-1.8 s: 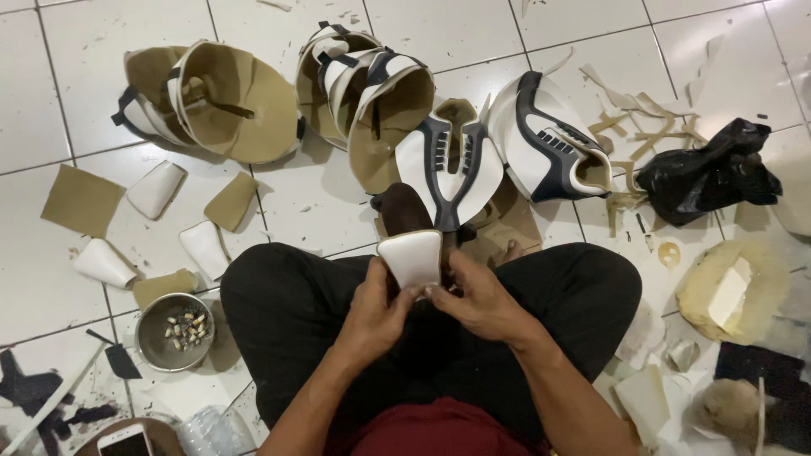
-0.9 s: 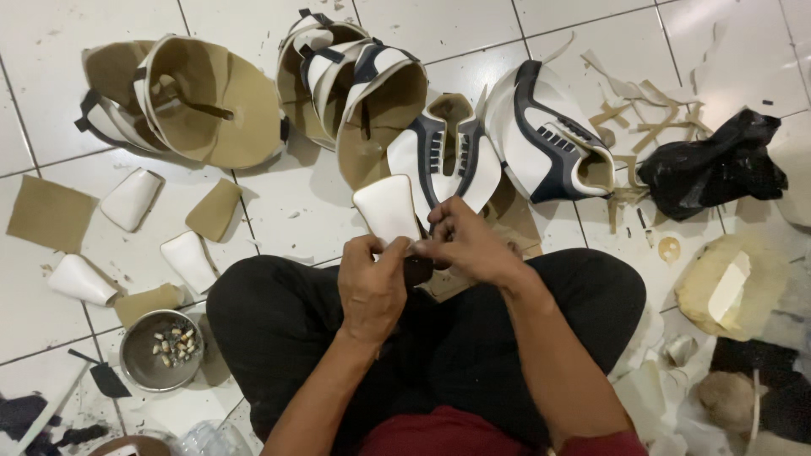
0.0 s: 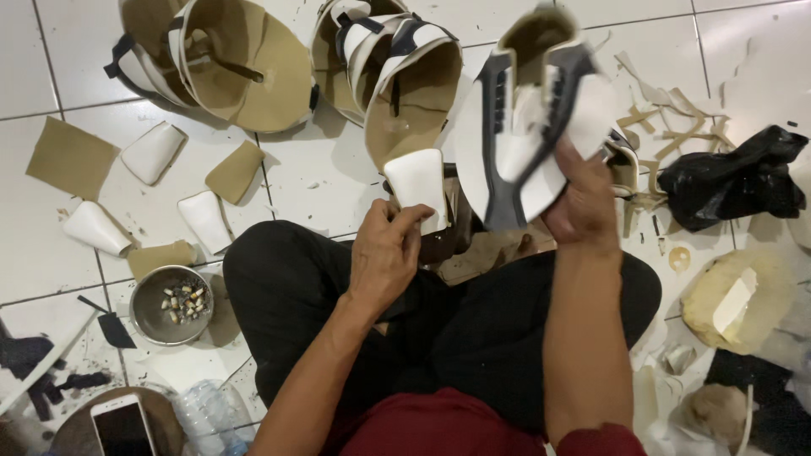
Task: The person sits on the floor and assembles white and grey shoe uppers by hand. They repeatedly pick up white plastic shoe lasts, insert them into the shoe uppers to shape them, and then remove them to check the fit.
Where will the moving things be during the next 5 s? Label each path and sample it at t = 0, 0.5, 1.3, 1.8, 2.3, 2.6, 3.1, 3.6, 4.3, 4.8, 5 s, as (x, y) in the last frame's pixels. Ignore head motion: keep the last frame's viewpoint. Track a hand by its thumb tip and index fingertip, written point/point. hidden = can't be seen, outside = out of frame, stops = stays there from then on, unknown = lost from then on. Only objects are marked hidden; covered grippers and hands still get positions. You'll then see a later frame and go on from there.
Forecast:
white and grey shoe upper: (530, 120) (426, 217) (432, 206) (431, 203) (430, 206) (428, 203) (428, 198) stops
left hand: (416, 230)/(430, 220) (405, 239)/(413, 225) (352, 180)/(386, 198) (417, 251)/(412, 208) (409, 249)/(405, 222) (404, 247)/(401, 227) (405, 241)/(402, 221) stops
right hand: (550, 143)/(554, 115) (459, 263)/(461, 221) (455, 240)/(469, 200) (454, 238)/(468, 197) (454, 239)/(466, 198) (451, 236)/(462, 195) (452, 232)/(464, 196) stops

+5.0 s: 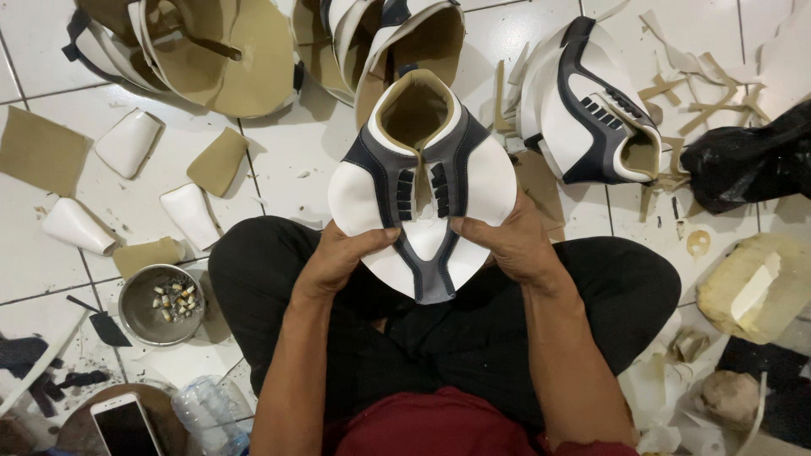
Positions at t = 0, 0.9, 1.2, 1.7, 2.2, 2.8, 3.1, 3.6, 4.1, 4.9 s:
white padded shoe tongue: hidden hidden hidden hidden hidden (421, 187) (418, 184) (418, 185) (419, 186) (447, 213)
white and grey shoe upper: (422, 193) (420, 191) (420, 192) (424, 191) (421, 191) (422, 191) (420, 188) (421, 189) (420, 196) (441, 214)
left hand: (400, 240)/(397, 219) (402, 237)/(396, 219) (403, 238)/(398, 216) (408, 239)/(403, 210) (406, 240)/(394, 210) (411, 242)/(413, 234) (426, 249)/(436, 230) (417, 263)/(432, 235) (408, 243)/(385, 203) (414, 272)/(408, 223)
right hand: (450, 230)/(464, 190) (445, 222)/(462, 192) (447, 221)/(462, 191) (442, 225)/(456, 194) (440, 223)/(456, 198) (447, 223)/(463, 201) (447, 220)/(464, 193) (450, 225)/(460, 190) (449, 235)/(461, 192) (472, 271)/(477, 210)

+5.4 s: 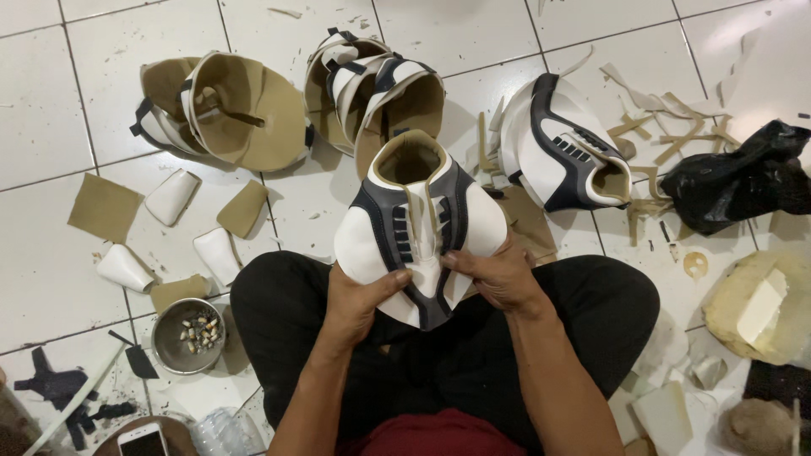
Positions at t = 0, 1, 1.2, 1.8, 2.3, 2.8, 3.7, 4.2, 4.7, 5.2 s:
white padded shoe tongue: (422, 225) (411, 230) (402, 233) (404, 205) (397, 205) (405, 202) (414, 205) (431, 227) (449, 251) (447, 341)
white and grey shoe upper: (422, 232) (408, 228) (405, 231) (399, 217) (395, 222) (399, 220) (407, 218) (411, 226) (422, 260) (415, 328)
dark metal hammer: hidden hidden (486, 191) (477, 195) (480, 163) (506, 265) (457, 270) (515, 163) (488, 177) (462, 188)
left hand: (414, 286)/(392, 243) (398, 274)/(381, 242) (396, 277)/(376, 243) (401, 251)/(381, 230) (390, 251)/(383, 237) (392, 246)/(389, 241) (398, 247)/(391, 238) (398, 238)/(396, 219) (379, 266)/(397, 252) (370, 311)/(380, 307)
right hand: (445, 267)/(450, 225) (430, 271)/(438, 238) (423, 268)/(434, 227) (466, 217)/(473, 219) (467, 200)/(485, 190) (476, 288)/(495, 271) (463, 285)/(486, 254) (505, 200)/(505, 199) (480, 212)/(477, 220) (495, 314)/(480, 270)

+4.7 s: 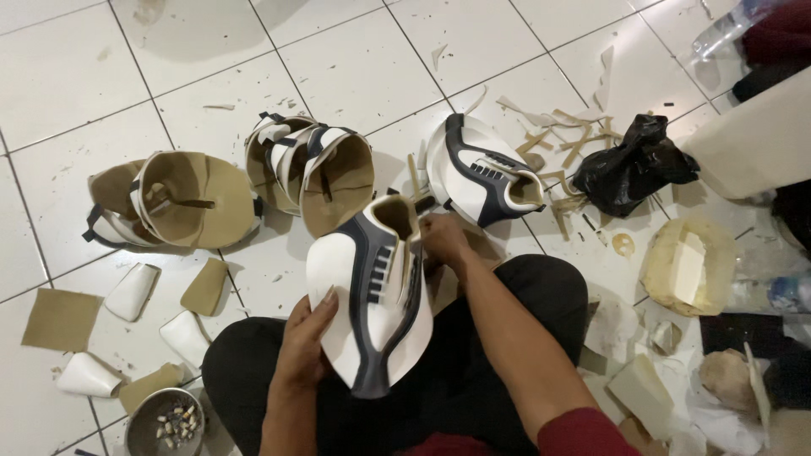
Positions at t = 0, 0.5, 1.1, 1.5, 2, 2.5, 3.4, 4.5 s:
white padded shoe tongue: (395, 275) (409, 354) (379, 335) (353, 372) (356, 395) (362, 394) (355, 381) hidden
white and grey shoe upper: (374, 289) (377, 351) (370, 336) (345, 374) (339, 377) (340, 377) (344, 369) (497, 193)
dark metal hammer: (424, 206) (404, 218) stops
left hand: (334, 302)/(351, 287) (337, 348)/(345, 342) (309, 361)/(333, 329) (307, 378)/(317, 352) (302, 401)/(298, 373) (286, 390)/(281, 377) (260, 356)/(269, 350) (301, 339)/(310, 329)
right hand: (424, 238)/(423, 245) (436, 314)/(419, 282) (446, 365)/(450, 340) outside/(417, 425) (418, 439)/(427, 424) (424, 425)/(427, 405) (426, 419)/(425, 397) (537, 232)/(544, 219)

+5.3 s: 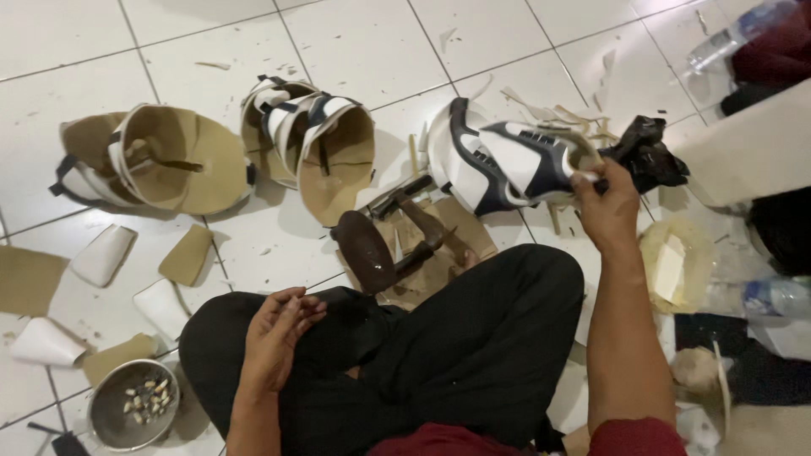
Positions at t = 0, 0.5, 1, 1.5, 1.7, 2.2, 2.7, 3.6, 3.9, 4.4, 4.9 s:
white and grey shoe upper: (535, 158) (503, 172) (488, 169) (491, 172) (493, 163) (507, 136) (491, 167) stops
white and grey shoe upper: (181, 158) (181, 158) (181, 158) (181, 158) (181, 158) (181, 158) (181, 158) (181, 158) (181, 158) (181, 160) (145, 190)
left hand: (297, 308)/(305, 299) (297, 307)/(305, 298) (296, 305)/(305, 297) (296, 303)/(305, 295) (295, 303)/(305, 293) (296, 302)/(306, 294) (298, 299)/(306, 289) (304, 295)/(315, 296) (244, 228)/(245, 231) (194, 207)/(198, 216) (169, 242)/(168, 242)
right hand: (578, 186)/(587, 183) (541, 215)/(547, 212) (510, 231)/(523, 205) (512, 226)/(537, 228) (518, 210)/(532, 209) (526, 191)/(538, 179) (517, 212)/(531, 196) (385, 260)/(381, 247) (383, 257)/(377, 249) (389, 260)/(398, 280) (383, 258)/(383, 243)

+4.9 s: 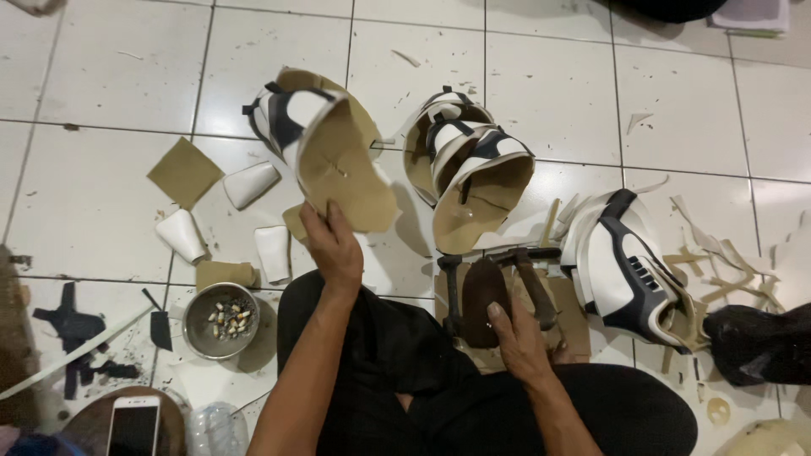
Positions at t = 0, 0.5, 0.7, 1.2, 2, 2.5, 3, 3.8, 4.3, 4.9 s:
white and grey shoe upper: (332, 158) (524, 300) (535, 314) (513, 354) (513, 342) (503, 333) (502, 325) (607, 301) (614, 281) (560, 244)
white shoe tongue with tan backing: (295, 222) (295, 222) (295, 222) (295, 222) (295, 222) (295, 222) (295, 222) (295, 222) (321, 204) (346, 206)
left hand: (333, 214)/(328, 211) (479, 434)/(478, 372) (510, 450)/(511, 410) (451, 374)/(466, 354) (478, 365)/(482, 352) (472, 355)/(464, 331) (468, 346)/(462, 320) (413, 297)/(414, 280) (319, 242)/(315, 213) (346, 230)/(337, 219)
right hand: (497, 316)/(496, 296) (478, 419)/(500, 344) (575, 371)/(588, 345) (595, 377)/(573, 352) (564, 373)/(574, 328) (554, 364)/(559, 324) (554, 344)/(556, 319) (663, 339)/(669, 289) (682, 299)/(656, 270) (601, 271)/(612, 258)

